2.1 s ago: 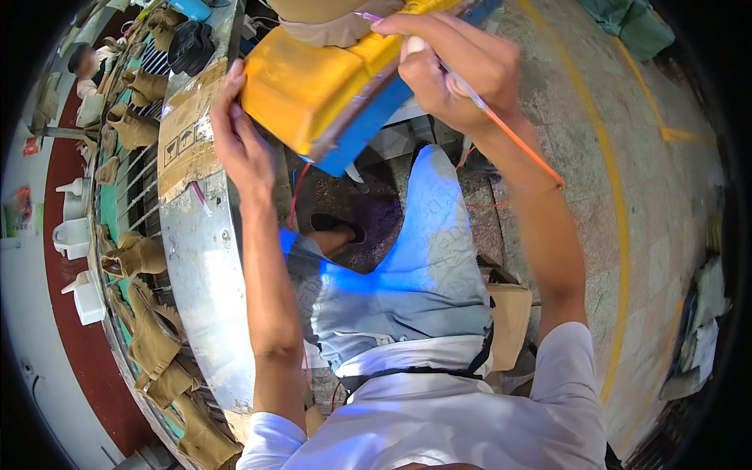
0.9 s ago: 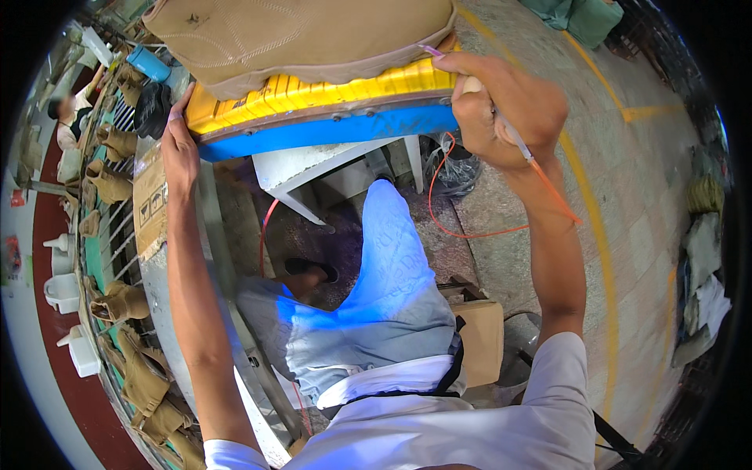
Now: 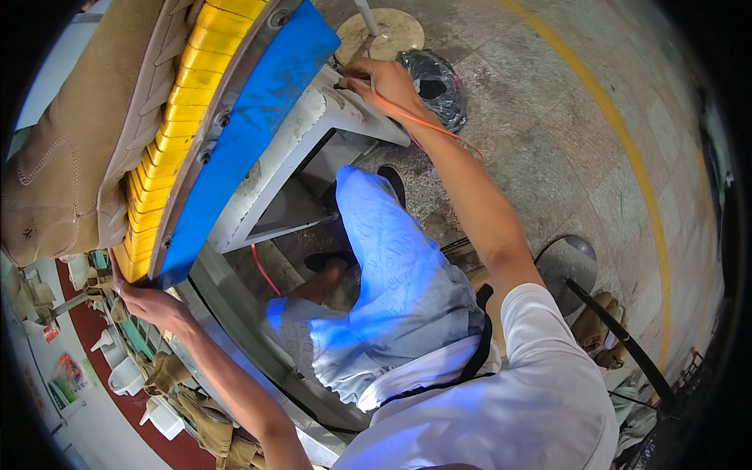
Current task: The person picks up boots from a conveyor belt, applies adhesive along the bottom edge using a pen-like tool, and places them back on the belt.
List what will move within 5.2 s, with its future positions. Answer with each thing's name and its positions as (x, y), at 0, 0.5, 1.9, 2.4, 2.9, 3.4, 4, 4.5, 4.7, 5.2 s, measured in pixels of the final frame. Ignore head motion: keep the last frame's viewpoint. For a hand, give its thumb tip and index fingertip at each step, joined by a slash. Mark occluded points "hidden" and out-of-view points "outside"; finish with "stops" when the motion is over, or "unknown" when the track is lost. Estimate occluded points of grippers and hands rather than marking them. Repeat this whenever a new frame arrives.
pen tool with orange tube: (376, 87) (375, 85) (419, 50) (236, 73) (158, 178) (118, 282) (120, 322) (150, 355) (171, 375) hidden
yellow and blue turntable: (217, 129) (215, 131) (222, 170) (161, 215) stops
tan suede boot: (76, 147) (73, 146) (95, 153) (70, 172) (99, 309) (128, 312) stops
tan rubber sole: (147, 112) (133, 125) (195, 140) (236, 59) (159, 110) (158, 216) (119, 345) (119, 345) (119, 345) hidden
tan suede boot: (209, 423) (209, 423) (209, 423) (209, 423) (209, 423) (209, 423) (209, 423) (168, 377) (177, 419) (237, 400)
tan rubber sole: hidden hidden hidden hidden hidden hidden (196, 379) (195, 359) (196, 385) (268, 390)
left hand: (114, 283)/(112, 251) (113, 285)/(113, 250) (171, 317)/(145, 295) unknown
right hand: (347, 82)/(349, 73) (347, 81)/(344, 77) (339, 45)/(345, 22) (168, 133)/(174, 55) (179, 105)/(187, 28) (123, 313)/(109, 205) (94, 316)/(112, 313) (129, 326)/(130, 357) (183, 400)/(183, 382) (284, 392)/(263, 352)

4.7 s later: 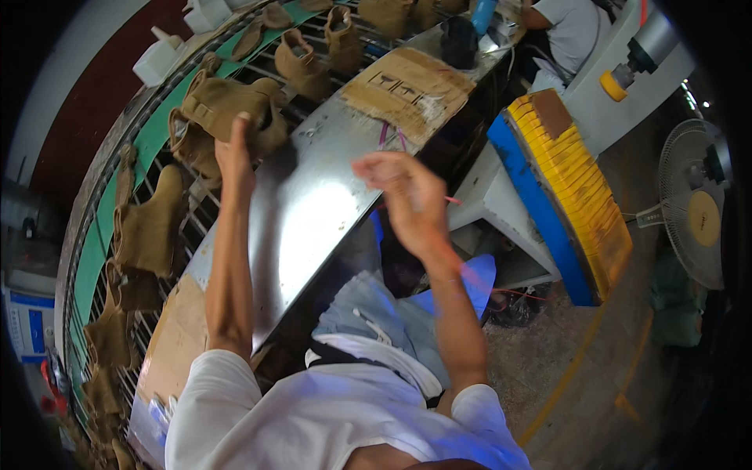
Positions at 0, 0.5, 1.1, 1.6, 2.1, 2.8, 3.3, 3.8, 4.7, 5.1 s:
pen tool with orange tube: (405, 153) hidden hidden hidden hidden hidden (521, 342) (534, 332) hidden hidden
tan suede boot: (223, 106) (415, 258) (510, 293) (495, 318) (490, 313) (532, 313) (481, 301) (493, 301) (488, 313) (488, 313)
tan rubber sole: (266, 132) (343, 256) (461, 313) (460, 292) (459, 286) (469, 291) (446, 294) (447, 304) (454, 295) (458, 282)
left hand: (247, 114)/(240, 115) (350, 229)/(363, 214) (469, 275)/(491, 282) (485, 295)/(479, 285) (467, 279)/(478, 279) (447, 249)/(479, 259) (444, 254)/(467, 265) (445, 254)/(468, 264) (475, 282)/(478, 276) (480, 271)/(481, 267)
right hand: (375, 168)/(365, 154) (433, 305)/(453, 272) (498, 332)/(516, 325) (479, 361)/(493, 356) (472, 365)/(487, 359) (521, 360)/(541, 355) (470, 339)/(496, 331) (497, 328)/(517, 321) (480, 360)/(491, 359) (473, 367)/(489, 364)

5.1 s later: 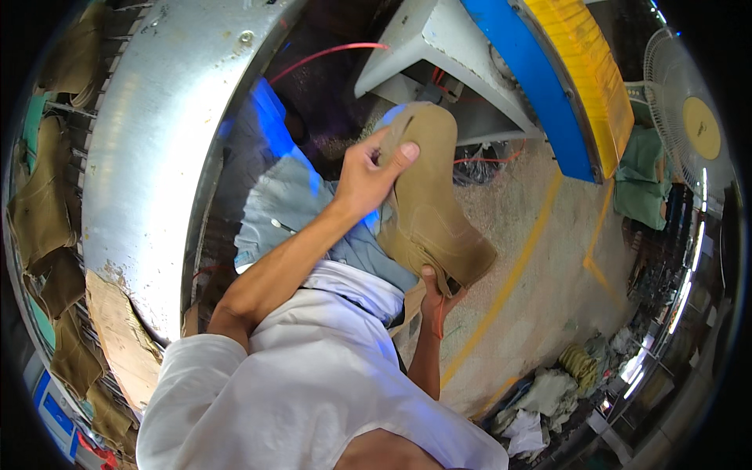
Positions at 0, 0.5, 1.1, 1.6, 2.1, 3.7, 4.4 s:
tan suede boot: (432, 200) (423, 198) (369, 213) (351, 228) (357, 233) (603, 19) (592, 11)
tan rubber sole: (385, 159) (379, 169) (395, 159) (379, 191) (378, 161) (556, 21) (557, 20)
left hand: (413, 142)/(415, 134) (411, 130)/(406, 128) (354, 81)/(358, 119) (325, 82)/(320, 121) (351, 101)/(347, 127) unknown
right hand: (425, 264)/(445, 254) (411, 268)/(445, 253) (401, 292)/(435, 242) (377, 282)/(409, 237) (365, 201)/(392, 163) (618, 102)/(628, 87) (637, 124)/(642, 104)

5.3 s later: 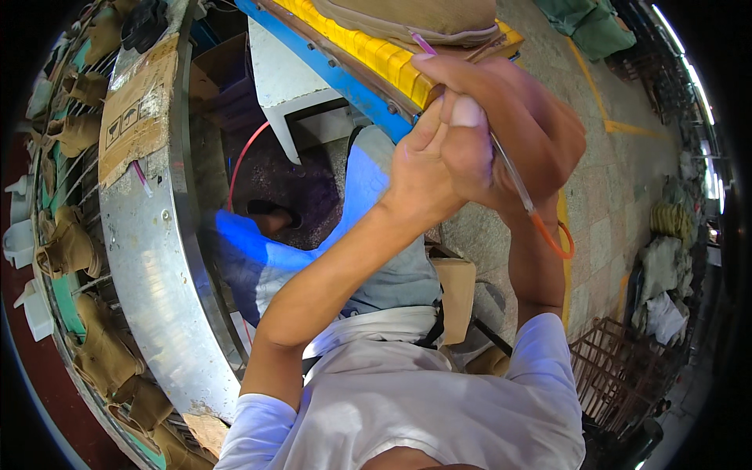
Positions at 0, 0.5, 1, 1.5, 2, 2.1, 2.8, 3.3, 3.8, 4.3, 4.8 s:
pen tool with orange tube: (488, 132) (550, 128) (570, 126) (455, 119) (361, 30) (367, 16) (412, 5) (481, 20) (489, 18) (402, 17) outside
yellow and blue turntable: (364, 65) (381, 70) (369, 77) (318, 96) (309, 42) (314, 29) (317, 18) (329, 14) (368, 46) (314, 40) (358, 10)
tan suede boot: (411, 14) (412, 14) (386, 13) (310, 20) outside outside outside outside outside outside outside
tan rubber sole: (399, 35) (405, 37) (383, 39) (306, 51) (267, 3) outside outside outside outside outside outside
left hand: (482, 150)/(487, 113) (481, 143)/(495, 104) (438, 142)/(460, 109) (318, 130)/(342, 118) (176, 100)/(171, 73) (180, 66)/(157, 55) (247, 35)/(167, 25) (460, 101)/(454, 68) (321, 92)/(339, 75) (202, 38)/(210, 18) (214, 12)/(214, 3)
right hand: (462, 97)/(430, 65) (519, 103)/(497, 59) (548, 86)/(491, 49) (434, 88)/(388, 56) (330, 17)/outside (339, 3)/outside outside outside outside outside outside

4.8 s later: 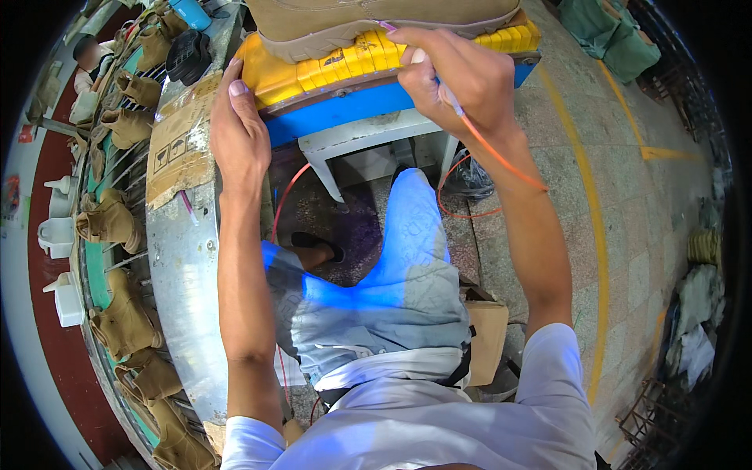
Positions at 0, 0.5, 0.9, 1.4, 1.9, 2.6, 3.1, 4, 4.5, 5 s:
pen tool with orange tube: (435, 78) (513, 100) (613, 156) hidden hidden hidden (180, 138) hidden hidden hidden
yellow and blue turntable: (370, 80) (385, 84) (379, 79) (455, 72) stops
tan suede boot: (376, 14) (378, 12) outside (273, 28) (119, 100) (122, 150) (122, 150) (122, 150) hidden hidden
tan rubber sole: (364, 38) (385, 40) (374, 36) (336, 43) (255, 70) (84, 203) (70, 211) (59, 323) hidden hidden
tan suede boot: (108, 221) (108, 221) (108, 221) (108, 221) (108, 221) (108, 221) (108, 221) (124, 155) (376, 225) (395, 237)
tan rubber sole: hidden hidden hidden hidden (133, 199) (133, 199) (133, 199) (112, 216) (371, 267) (356, 234)
left hand: (235, 83)/(240, 63) (226, 69)/(244, 49) (227, 66)/(239, 48) (216, 8)/outside (55, 152)/(67, 120) (118, 138)/(141, 115) (74, 210)/(84, 232) (153, 272)/(107, 245) (317, 231)/(359, 202) (338, 225)/(374, 213)
right hand: (415, 54)/(396, 35) (506, 81)/(489, 55) (579, 105)/(557, 65) (297, 97)/(368, 40) (417, 60)/(444, 21) (217, 153)/(279, 50) (169, 170)/(164, 133) (189, 244)/(202, 162) (424, 264)/(449, 222) (418, 273)/(444, 243)

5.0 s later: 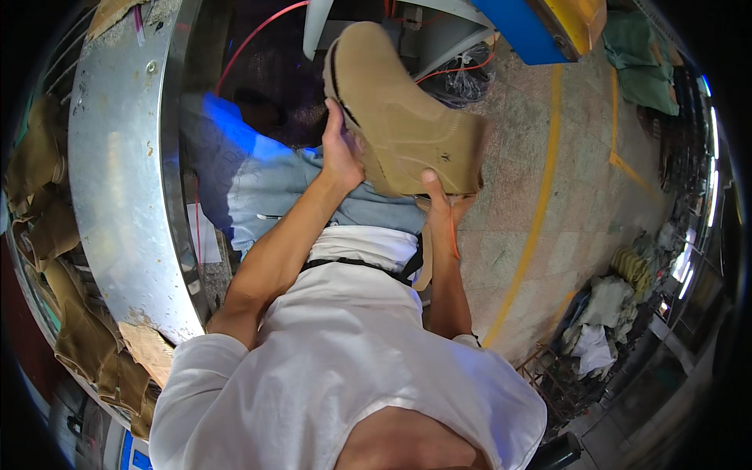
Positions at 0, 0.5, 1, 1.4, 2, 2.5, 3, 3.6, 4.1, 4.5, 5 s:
pen tool with orange tube: hidden hidden hidden hidden hidden hidden (439, 172) (496, 104) (556, 31) outside (662, 139)
yellow and blue turntable: (546, 26) (546, 26) (546, 26) (546, 26) (546, 26) (546, 26) (546, 26) (546, 26) (546, 26) (546, 26) outside
tan suede boot: (405, 123) (410, 119) (426, 134) (425, 133) (407, 134) (338, 190) (332, 194) (393, 104) hidden hidden outside
tan rubber sole: (343, 112) (351, 117) (360, 104) (363, 93) (343, 92) (341, 122) (337, 135) (391, 11) outside outside outside
left hand: (328, 98)/(372, 91) (341, 95)/(380, 90) (386, 112)/(389, 100) (393, 124)/(382, 98) (379, 101)/(359, 69) (274, 68)/(289, 95) (259, 68)/(277, 98) outside unknown
right hand: (425, 170)/(455, 144) (432, 166)/(462, 145) (433, 189)/(467, 166) (435, 191)/(469, 168) (423, 209)/(463, 182) (406, 222)/(422, 169) (384, 226)/(406, 175) (470, 178)/(506, 118) unknown

